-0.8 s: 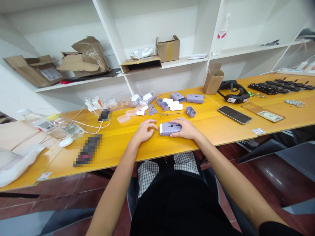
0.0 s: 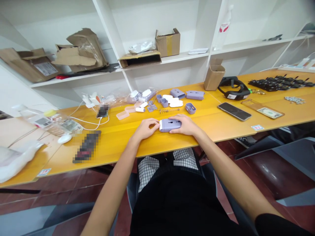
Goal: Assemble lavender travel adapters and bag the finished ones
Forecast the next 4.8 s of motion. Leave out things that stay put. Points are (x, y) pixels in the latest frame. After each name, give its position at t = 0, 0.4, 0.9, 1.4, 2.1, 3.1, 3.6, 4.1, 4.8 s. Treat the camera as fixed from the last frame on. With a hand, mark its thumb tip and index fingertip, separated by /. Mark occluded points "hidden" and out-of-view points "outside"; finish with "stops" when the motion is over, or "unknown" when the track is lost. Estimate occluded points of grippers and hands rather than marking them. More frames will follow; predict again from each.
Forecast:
translucent plastic cap: (123, 115) (123, 115) (123, 115) (132, 115) (153, 125) (158, 127) (160, 127) (160, 126) (161, 121)
left hand: (159, 125)/(158, 129) (161, 127)/(161, 124) (121, 114)/(116, 111) (136, 120)/(132, 113) (156, 132)/(153, 122) (160, 137)/(160, 122) (159, 135)/(158, 122) (159, 135)/(159, 123) (160, 131)/(160, 123)

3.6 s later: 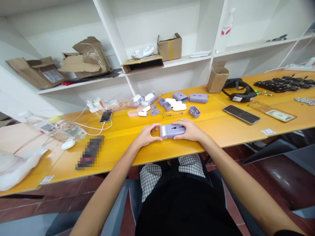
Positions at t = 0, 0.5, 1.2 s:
right hand: (173, 139)/(171, 125) (174, 138)/(171, 124) (176, 132)/(174, 118)

